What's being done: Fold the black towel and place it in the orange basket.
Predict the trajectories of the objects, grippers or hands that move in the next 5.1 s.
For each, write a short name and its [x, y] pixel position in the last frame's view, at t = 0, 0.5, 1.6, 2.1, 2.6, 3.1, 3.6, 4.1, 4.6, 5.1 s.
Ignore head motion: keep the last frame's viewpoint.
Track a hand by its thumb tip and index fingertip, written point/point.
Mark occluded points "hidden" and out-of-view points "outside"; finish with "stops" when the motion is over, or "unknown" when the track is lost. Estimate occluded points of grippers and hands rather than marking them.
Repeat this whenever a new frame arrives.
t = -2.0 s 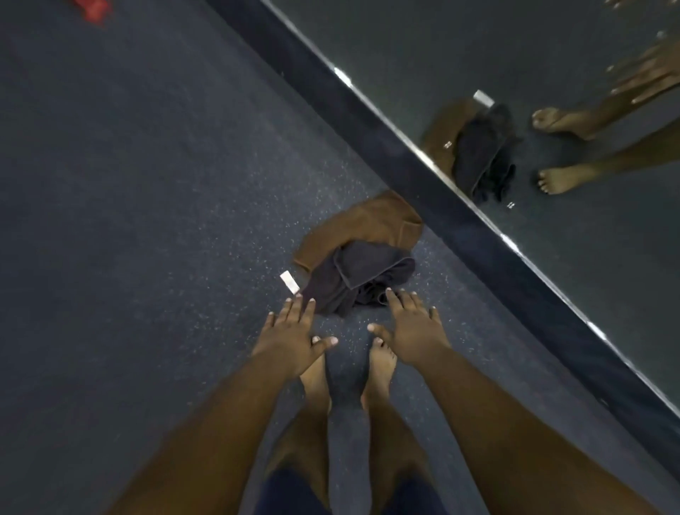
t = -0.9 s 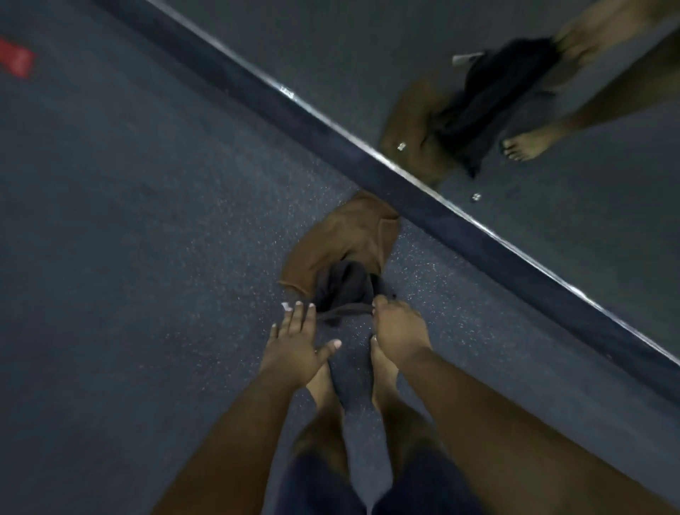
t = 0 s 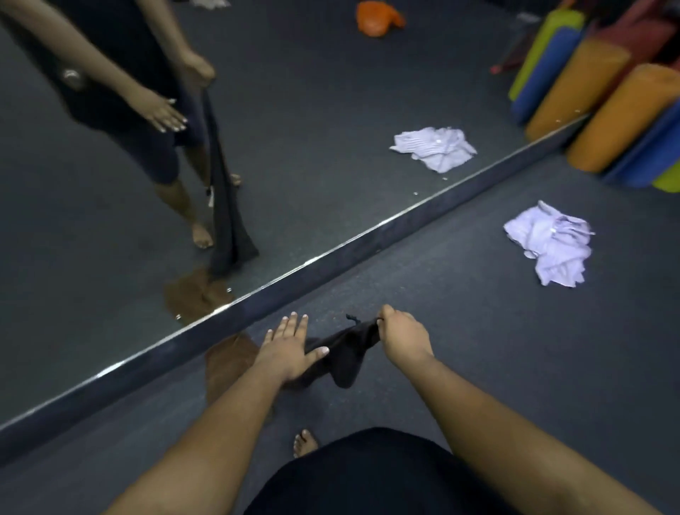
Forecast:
black towel: [344, 354] [565, 435] outside outside outside outside outside outside outside outside
left hand: [327, 345]/[303, 311] [574, 397]/[547, 340] outside outside outside outside outside outside outside outside
right hand: [385, 317]/[386, 322] [654, 401]/[643, 402] outside outside outside outside outside outside outside outside

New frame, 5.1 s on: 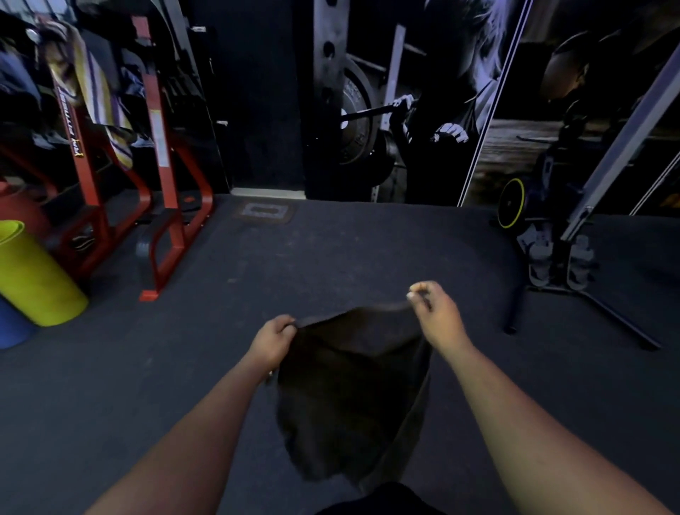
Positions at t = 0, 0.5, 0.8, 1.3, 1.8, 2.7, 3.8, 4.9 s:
black towel: [353, 391] [298, 390] [309, 382] [324, 366] [309, 373] [320, 354] [335, 306] [331, 327]
left hand: [294, 329]/[300, 332] [279, 345]/[284, 332] [261, 333]/[266, 327] [284, 307]/[292, 311] [309, 310]/[316, 305] [275, 290]/[285, 293] [314, 250]/[317, 238] [302, 270]/[304, 265]
right hand: [399, 303]/[401, 293] [347, 325]/[349, 330] [362, 316]/[364, 323] [360, 315]/[353, 308] [326, 317]/[324, 313] [363, 335]/[373, 328] [349, 308]/[354, 293] [366, 306]/[365, 300]

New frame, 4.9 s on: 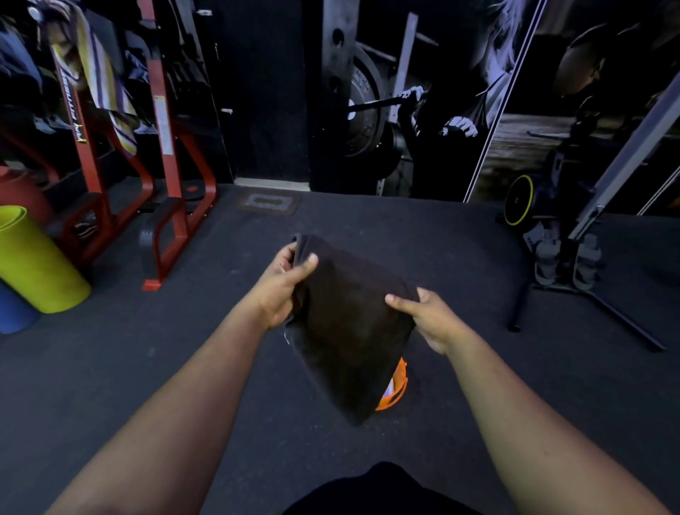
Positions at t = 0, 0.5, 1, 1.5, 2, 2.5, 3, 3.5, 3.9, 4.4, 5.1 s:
black towel: [346, 324] [333, 334] [353, 325] [361, 329] [354, 331] [355, 325] [356, 289] [336, 339] [331, 335] [330, 326] [363, 340]
left hand: [319, 265]/[320, 259] [311, 277]/[311, 279] [299, 269]/[287, 271] [314, 281]/[297, 250] [312, 271]/[315, 258] [311, 269]/[310, 268] [325, 255]/[322, 250] [290, 286]/[295, 291] [292, 295]/[279, 279] [293, 309]/[297, 287] [333, 334]/[340, 331]
right hand: [384, 304]/[382, 297] [401, 276]/[397, 276] [396, 282]/[404, 278] [411, 278]/[424, 256] [412, 287]/[415, 278] [419, 280]/[422, 276] [404, 272]/[399, 266] [384, 314]/[386, 307] [390, 320]/[397, 297] [372, 318]/[377, 303] [396, 337]/[387, 332]

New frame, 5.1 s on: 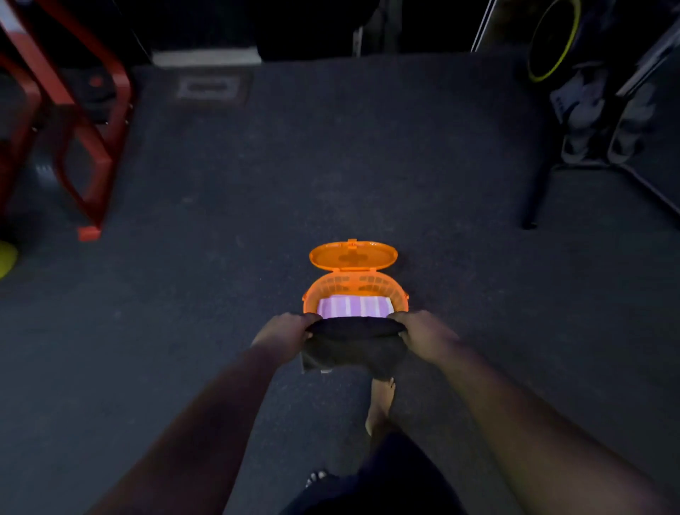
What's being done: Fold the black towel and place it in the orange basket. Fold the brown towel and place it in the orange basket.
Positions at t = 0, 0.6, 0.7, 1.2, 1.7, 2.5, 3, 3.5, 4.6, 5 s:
black towel: [354, 344] [356, 294] [357, 309] [355, 312] [355, 313] [344, 345] hidden hidden hidden hidden
right hand: [402, 328]/[387, 316] [386, 305]/[376, 294] [384, 316]/[374, 310] [359, 314]/[363, 303] [360, 315]/[365, 302] [245, 378]/[221, 347] outside unknown

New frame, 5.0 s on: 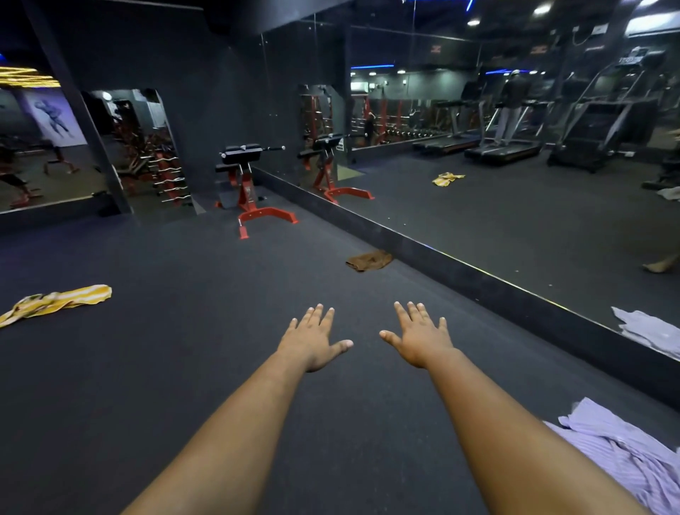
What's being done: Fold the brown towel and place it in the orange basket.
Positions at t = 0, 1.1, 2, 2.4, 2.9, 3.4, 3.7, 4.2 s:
brown towel: [370, 260] [370, 260] [370, 260] [370, 260] [370, 260] [370, 258] [366, 244] [364, 206]
left hand: [352, 334]/[330, 301] [351, 219]/[342, 210] [346, 199]/[340, 196] [349, 205]/[344, 204] [351, 246]/[346, 247] [349, 266]/[345, 267] [350, 247]/[347, 248] [356, 203]/[357, 203]
right hand: [384, 325]/[400, 297] [366, 219]/[377, 212] [357, 197]/[366, 194] [358, 204]/[365, 204] [359, 247]/[365, 249] [363, 266]/[364, 267] [366, 249]/[366, 251] [366, 205]/[367, 207]

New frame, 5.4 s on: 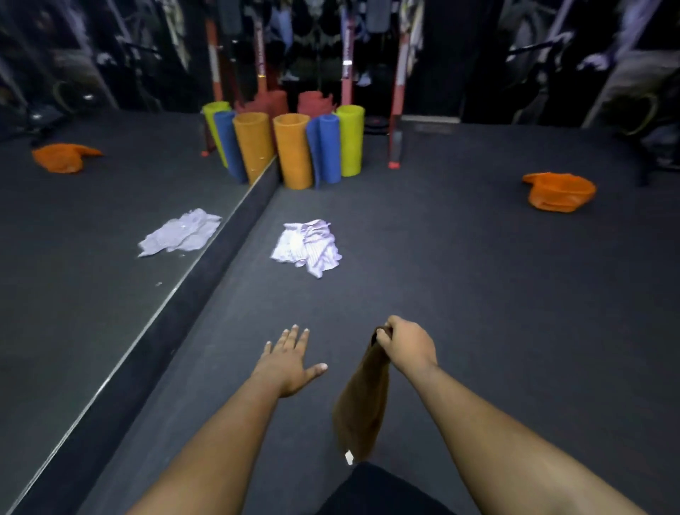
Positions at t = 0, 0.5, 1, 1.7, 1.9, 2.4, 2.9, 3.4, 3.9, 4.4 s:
brown towel: [362, 401] [485, 279] [557, 219] [605, 162] [607, 145] [634, 118] [641, 105] [651, 91] [659, 93] [654, 80]
left hand: [333, 356]/[311, 320] [472, 246]/[461, 220] [537, 196]/[530, 175] [573, 152]/[565, 139] [582, 138]/[576, 126] [612, 119]/[603, 109] [619, 109]/[610, 101] [632, 97]/[626, 91] [649, 85]/[646, 88] [647, 67]/[645, 70]
right hand: [387, 326]/[396, 333] [520, 234]/[524, 240] [593, 186]/[596, 191] [622, 142]/[625, 146] [631, 129]/[635, 133] [649, 107]/[654, 110] [653, 94]/[656, 95] [651, 81]/[652, 85] [652, 80]/[660, 83] [658, 77]/[663, 79]

